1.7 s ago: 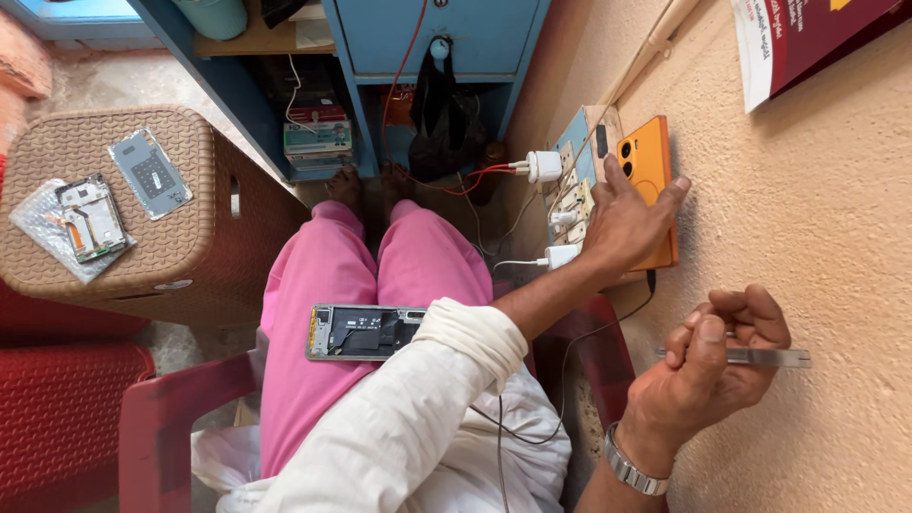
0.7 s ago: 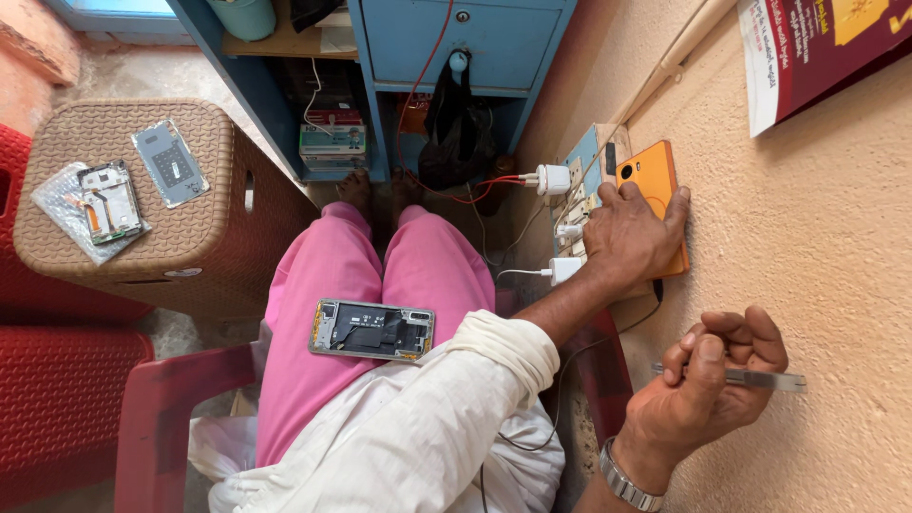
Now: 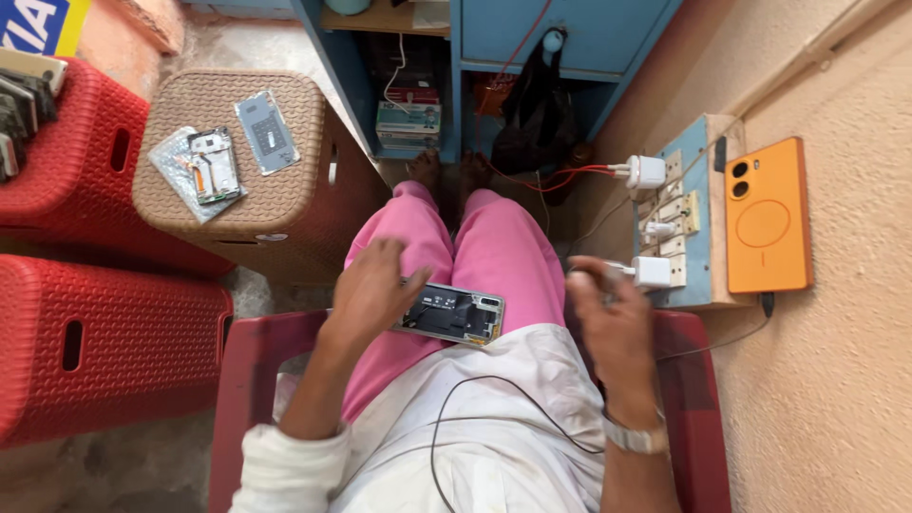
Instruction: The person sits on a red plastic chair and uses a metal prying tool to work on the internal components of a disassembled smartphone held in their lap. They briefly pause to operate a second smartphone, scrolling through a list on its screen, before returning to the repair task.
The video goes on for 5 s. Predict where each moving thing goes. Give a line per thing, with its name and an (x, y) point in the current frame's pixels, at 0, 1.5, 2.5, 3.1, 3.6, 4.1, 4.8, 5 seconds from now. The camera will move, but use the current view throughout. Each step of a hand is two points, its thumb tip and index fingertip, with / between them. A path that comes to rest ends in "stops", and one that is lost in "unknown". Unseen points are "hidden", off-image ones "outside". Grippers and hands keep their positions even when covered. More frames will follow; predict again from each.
disassembled smartphone: (445, 313) (510, 270) stops
metal tweezer-like prying tool: (604, 276) (567, 256) (550, 266) (533, 273) stops
left hand: (432, 268)/(405, 241) (514, 255)/(517, 237) (507, 264)/(525, 240) (507, 266)/(520, 235) stops
right hand: (575, 278)/(574, 263) (540, 246)/(545, 239) (531, 249)/(528, 235) (516, 257)/(514, 240) (509, 261)/(505, 242) (507, 263)/(503, 246) (513, 257)/(511, 240) (514, 258)/(512, 241)

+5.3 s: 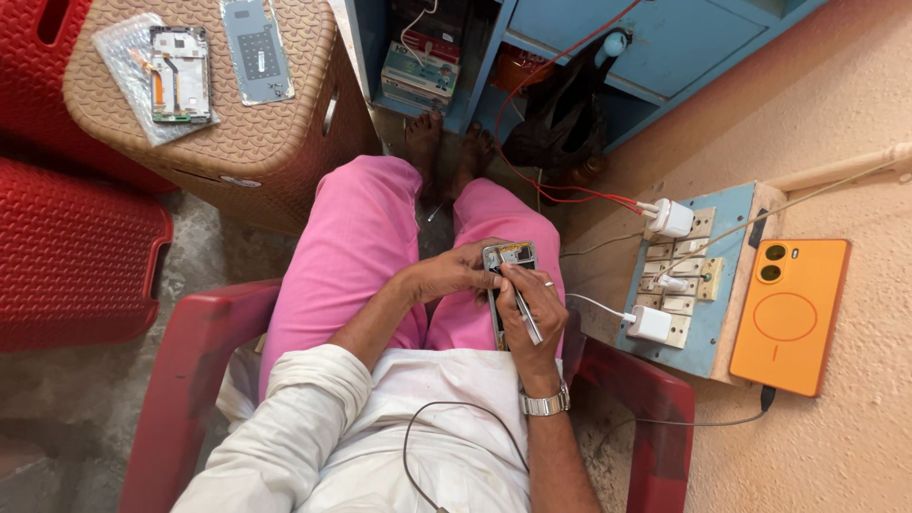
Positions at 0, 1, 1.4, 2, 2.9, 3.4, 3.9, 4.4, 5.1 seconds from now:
metal tweezer-like prying tool: (520, 302) (531, 301) (523, 304) (536, 300) (519, 293) (511, 294) (506, 296) (549, 295) (522, 299)
right hand: (508, 282)/(509, 263) (514, 279)/(513, 262) (508, 284)/(508, 266) (510, 287)/(512, 270) (501, 288)/(499, 272) (498, 290)/(493, 271) (495, 289)/(489, 269) (529, 275)/(534, 256) (507, 289)/(506, 269)

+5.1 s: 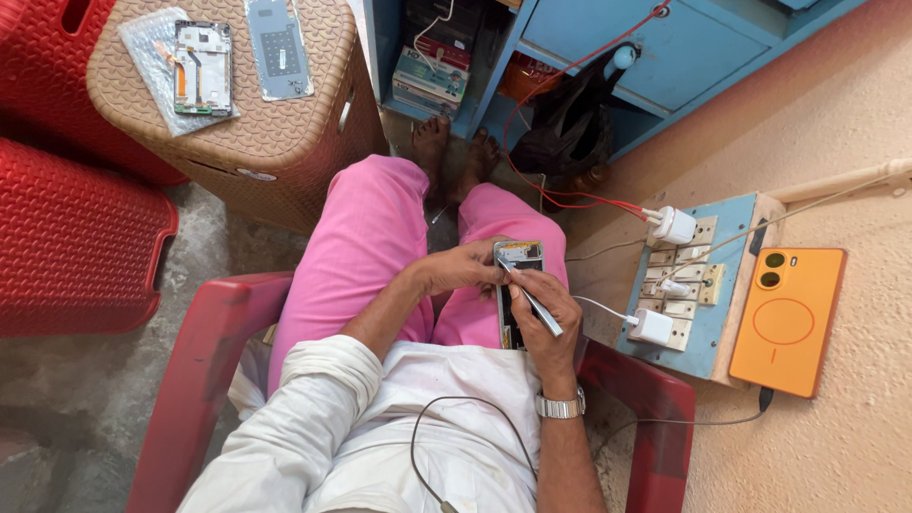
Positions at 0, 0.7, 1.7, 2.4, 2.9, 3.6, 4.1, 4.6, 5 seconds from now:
metal tweezer-like prying tool: (530, 298) (516, 292) (589, 290) (588, 277) (547, 285) (514, 277) (520, 275) (494, 269) (562, 278)
left hand: (510, 277)/(528, 256) (512, 274)/(527, 258) (510, 275)/(526, 258) (517, 262)/(529, 253) (504, 254)/(527, 244) (501, 248)/(527, 245) stops
right hand: (516, 288)/(516, 268) (502, 291)/(499, 269) (555, 283)/(579, 254) (585, 287)/(573, 278) (545, 284)/(543, 272) (498, 273)/(513, 274) (504, 280)/(517, 280) (496, 282)/(504, 270) (546, 277)/(552, 279)

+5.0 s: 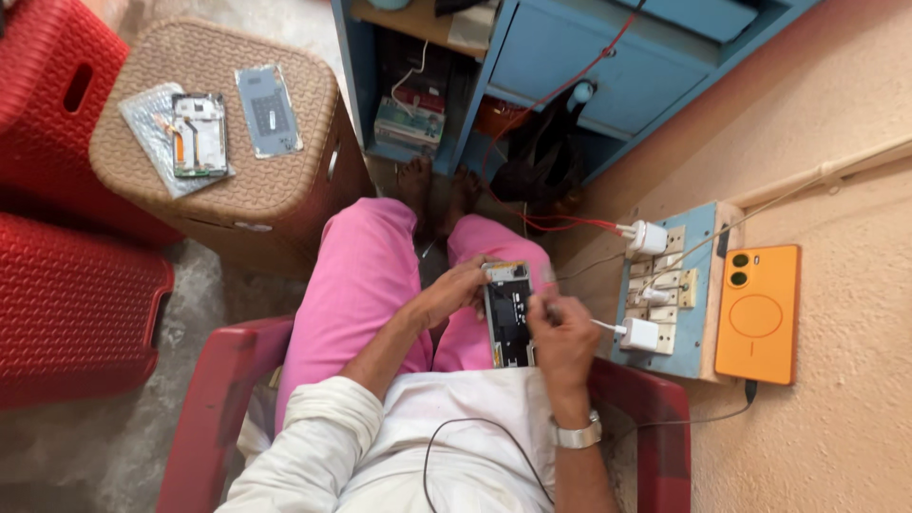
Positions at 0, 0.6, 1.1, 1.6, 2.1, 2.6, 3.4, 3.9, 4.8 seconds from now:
metal tweezer-like prying tool: (550, 296) outside outside (574, 236) (517, 299) (558, 309) (535, 316) (533, 313) (525, 305)
left hand: (494, 272)/(515, 263) (500, 273)/(511, 278) (497, 279)/(508, 282) (512, 288)/(510, 283) (509, 281)/(514, 282) (506, 279)/(512, 285) (502, 272)/(499, 256) (490, 272)/(490, 265) (489, 262)/(481, 260)
right hand: (535, 297)/(541, 298) outside outside (577, 244)/(559, 244) (519, 303)/(521, 285) (562, 317)/(565, 286) (527, 299)/(525, 285) (525, 295)/(524, 282) (517, 291)/(522, 277)

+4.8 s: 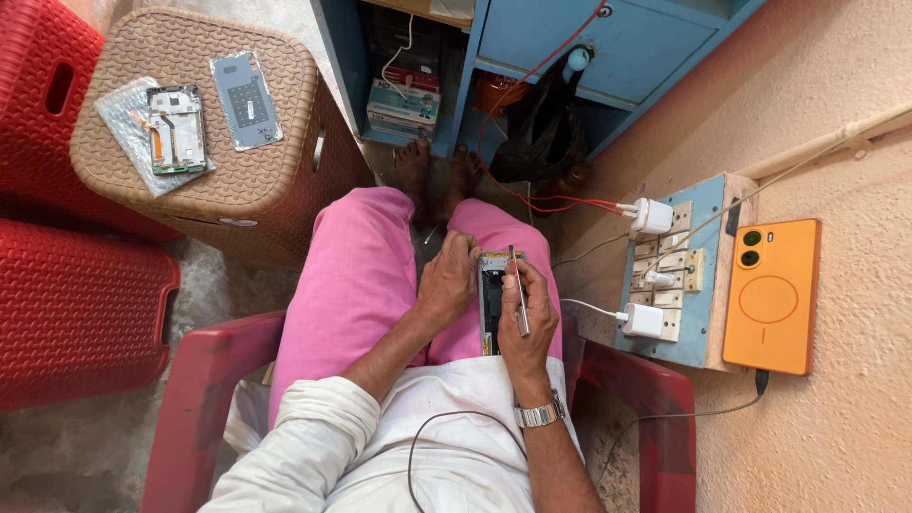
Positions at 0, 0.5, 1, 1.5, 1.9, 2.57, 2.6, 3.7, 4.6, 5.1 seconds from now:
left hand: (481, 248)/(473, 246) (472, 249)/(465, 248) (482, 254)/(478, 245) (484, 255)/(488, 251) (489, 254)/(480, 244) (491, 250)/(481, 261) (491, 250)/(479, 260) (489, 251)/(489, 254) (503, 251)/(489, 249) (506, 252)/(490, 250)

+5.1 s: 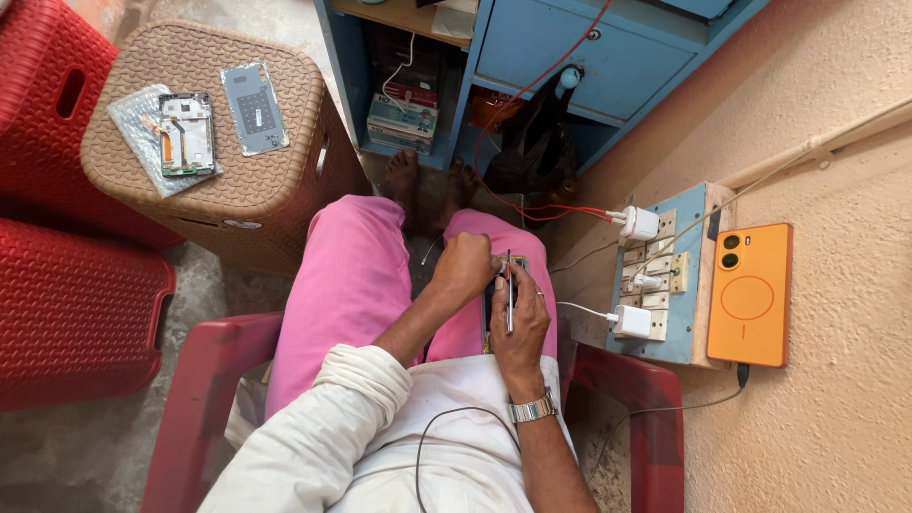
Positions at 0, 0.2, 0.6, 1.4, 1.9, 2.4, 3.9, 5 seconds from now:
metal tweezer-like prying tool: (510, 292) (514, 292) (512, 293) (511, 292) (510, 293) (513, 295) (514, 309) (506, 311)
left hand: (501, 257)/(485, 255) (492, 250)/(493, 256) (491, 255)/(489, 257) (482, 251)/(488, 253) (482, 259)/(483, 249) (478, 248)/(464, 251) (491, 267)/(501, 259) (493, 266)/(502, 258)

